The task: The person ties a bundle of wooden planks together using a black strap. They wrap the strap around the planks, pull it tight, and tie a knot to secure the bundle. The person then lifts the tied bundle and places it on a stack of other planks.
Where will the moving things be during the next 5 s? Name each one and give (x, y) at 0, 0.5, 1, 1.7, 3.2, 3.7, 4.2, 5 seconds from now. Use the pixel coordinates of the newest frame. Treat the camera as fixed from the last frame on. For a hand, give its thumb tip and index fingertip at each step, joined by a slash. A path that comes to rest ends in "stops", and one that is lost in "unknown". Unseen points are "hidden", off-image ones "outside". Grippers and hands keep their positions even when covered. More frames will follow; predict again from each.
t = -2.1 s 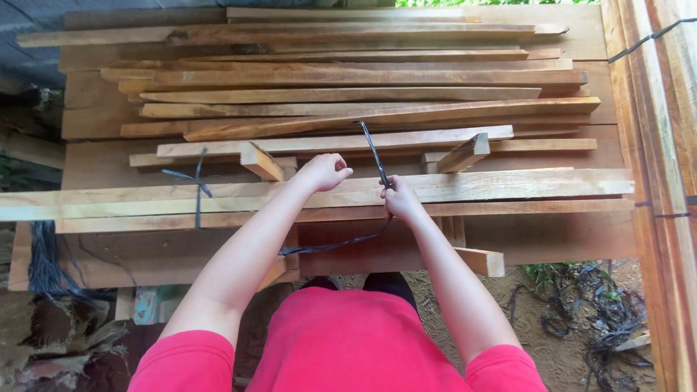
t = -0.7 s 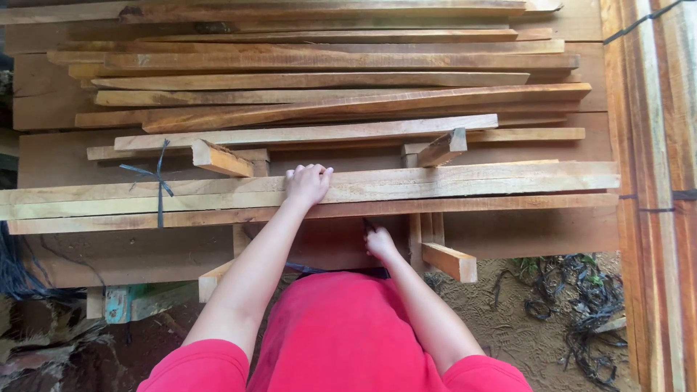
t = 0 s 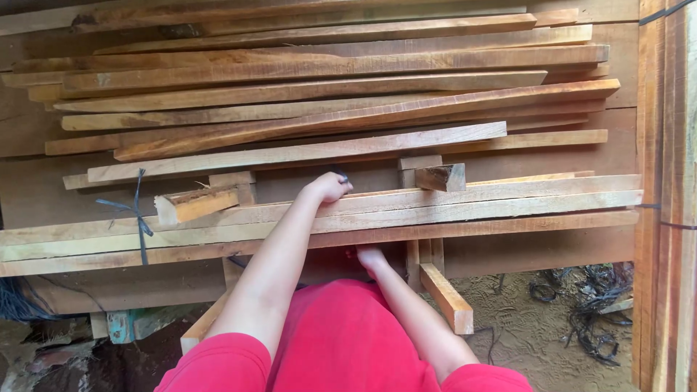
black strap: (344, 180) (349, 180) (353, 243) (357, 253) (361, 204) (349, 213) (355, 191) (361, 195)
left hand: (351, 188)/(348, 194) (352, 193)/(349, 194) (350, 189)/(344, 196) (350, 198)/(352, 196) (345, 189)/(352, 199) (345, 187)/(347, 202) (340, 157)/(349, 168) (335, 161)/(346, 171)
right hand: (350, 238)/(349, 241) (354, 246)/(349, 255) (355, 231)/(349, 244) (362, 245)/(356, 251) (360, 145)/(358, 157) (356, 190)/(352, 194) (355, 203)/(353, 199) (362, 195)/(357, 193)

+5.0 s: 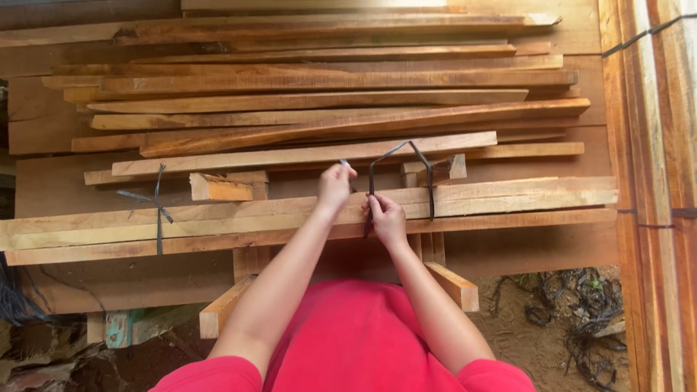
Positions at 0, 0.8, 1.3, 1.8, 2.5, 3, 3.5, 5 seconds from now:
black strap: (370, 199) (370, 196) (359, 195) (365, 195) (362, 196) (358, 190) (366, 190) (355, 186)
left hand: (346, 166)/(357, 176) (360, 178)/(365, 196) (387, 208)/(379, 218) (365, 189)/(360, 203) (360, 193)/(360, 193) (357, 200)/(358, 194) (352, 183)/(354, 181) (357, 187)/(359, 187)
right hand: (371, 199)/(366, 198) (368, 203)/(361, 211) (372, 216)/(369, 219) (365, 200)/(362, 215) (361, 190)/(368, 196) (368, 206)/(361, 185) (368, 196)/(366, 194) (355, 201)/(360, 187)

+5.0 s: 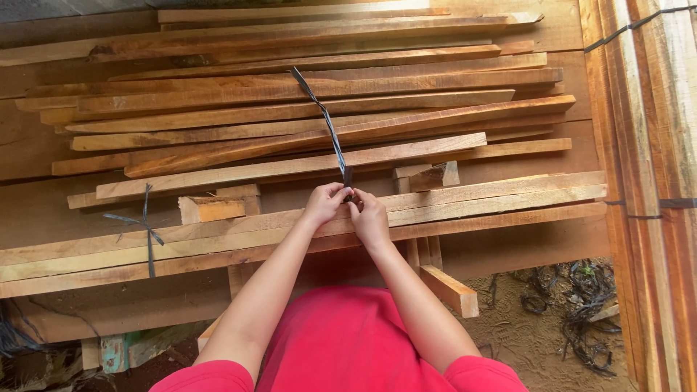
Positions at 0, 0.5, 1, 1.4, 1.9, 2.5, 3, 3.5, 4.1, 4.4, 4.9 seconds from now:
left hand: (351, 190)/(353, 191) (343, 184)/(346, 185) (343, 187)/(344, 179) (351, 187)/(348, 200) (345, 197)/(345, 199) (347, 196)/(343, 197) (344, 193)/(342, 198) (349, 178)/(350, 184) (355, 168)/(358, 179) (349, 170)/(354, 178) (357, 196)/(354, 201)
right hand: (350, 205)/(354, 191) (352, 201)/(350, 193) (352, 194)/(348, 196) (356, 192)/(349, 197) (347, 207)/(348, 189) (347, 211)/(343, 211) (345, 208)/(341, 194) (352, 216)/(351, 219) stops

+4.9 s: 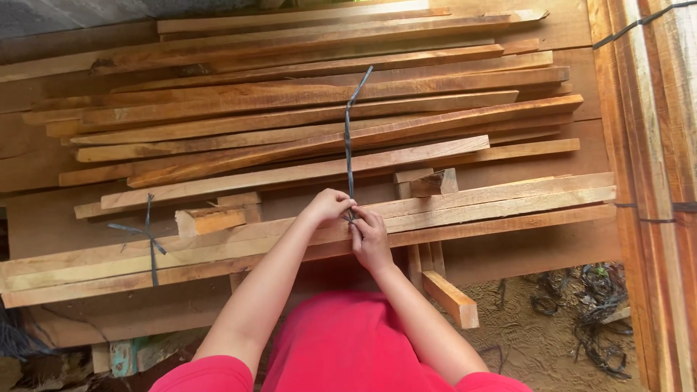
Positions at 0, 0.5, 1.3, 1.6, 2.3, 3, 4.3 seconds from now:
black strap: (351, 211) (353, 210) (350, 203) (350, 202) (352, 210) (351, 192) (357, 203)
left hand: (354, 203)/(352, 208) (352, 196)/(352, 202) (348, 199)/(342, 207) (348, 191)/(348, 201) (352, 201)/(357, 207) (346, 179)/(346, 191) (353, 205)/(354, 202)
right hand: (351, 225)/(349, 226) (352, 225)/(351, 226) (355, 204)/(355, 208) (358, 200)/(357, 207) (355, 227)/(351, 235) (349, 197)/(349, 198) (353, 210)/(354, 199)

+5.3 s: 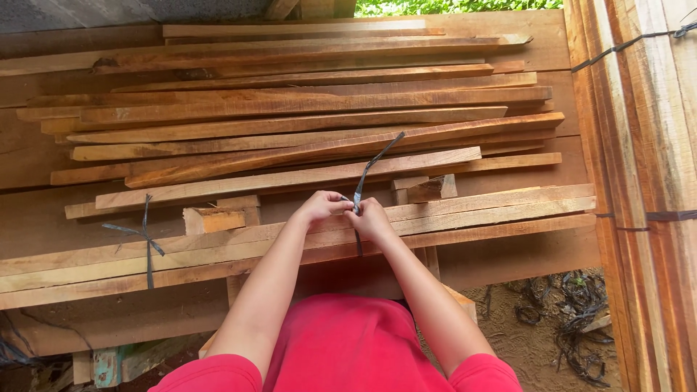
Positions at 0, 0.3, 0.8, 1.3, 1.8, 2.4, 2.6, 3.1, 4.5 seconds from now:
left hand: (354, 207)/(352, 206) (352, 202)/(351, 204) (350, 192)/(346, 193) (352, 189)/(347, 193) (351, 195)/(350, 197) (356, 192)/(357, 194) (355, 194)/(354, 196) (354, 191)/(353, 192) (353, 186)/(354, 187)
right hand: (347, 216)/(357, 219) (354, 210)/(356, 209) (352, 226)/(358, 228) (353, 228)/(360, 235) (349, 223)/(355, 229) (354, 210)/(354, 210) (352, 213)/(349, 212) (362, 211)/(356, 206) (350, 226)/(351, 233)

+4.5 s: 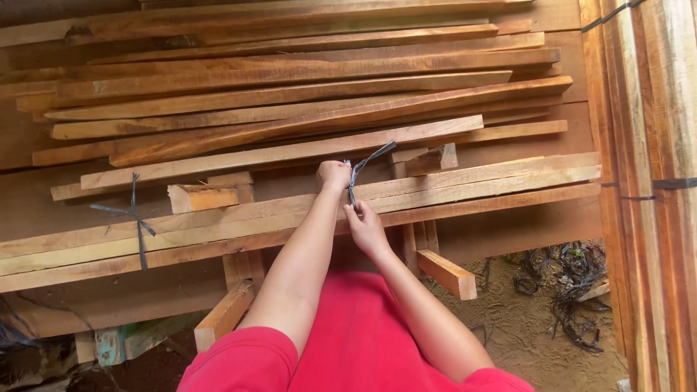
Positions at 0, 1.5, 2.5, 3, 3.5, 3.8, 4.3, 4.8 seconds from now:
black strap: (352, 196) (357, 211) (361, 249) (352, 248) (365, 252) (358, 254) (362, 251) (369, 222)
bundle of wooden planks: (301, 218) (317, 232) (323, 270) (293, 267) (284, 258) (285, 254) (298, 255) (294, 221)
left hand: (348, 167)/(349, 168) (312, 226)/(290, 208) (307, 279)/(299, 238) (208, 273)/(195, 258) (230, 257)/(221, 249) (200, 244)/(211, 243) (263, 263)/(286, 268) (262, 225)/(283, 219)
right hand: (346, 209)/(347, 215) (333, 214)/(357, 202) (345, 275)/(353, 236) (334, 272)/(343, 233) (320, 261)/(343, 243) (317, 256)/(339, 241) (323, 257)/(339, 236) (331, 221)/(340, 200)

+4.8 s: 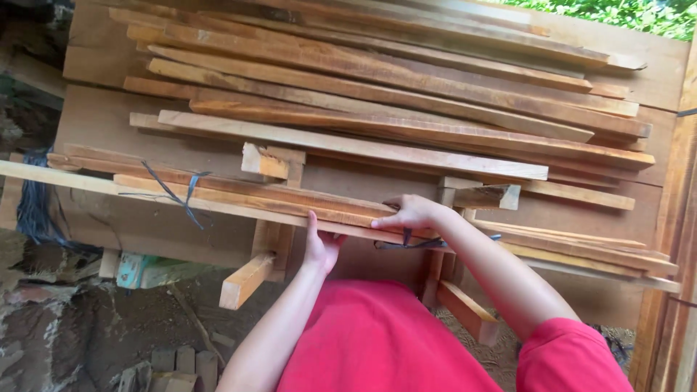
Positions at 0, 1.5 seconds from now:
black strap: (407, 240) (445, 245)
left hand: (307, 208)/(324, 209) (274, 223)/(304, 215)
right hand: (372, 227)/(385, 210) (372, 241)/(378, 200)

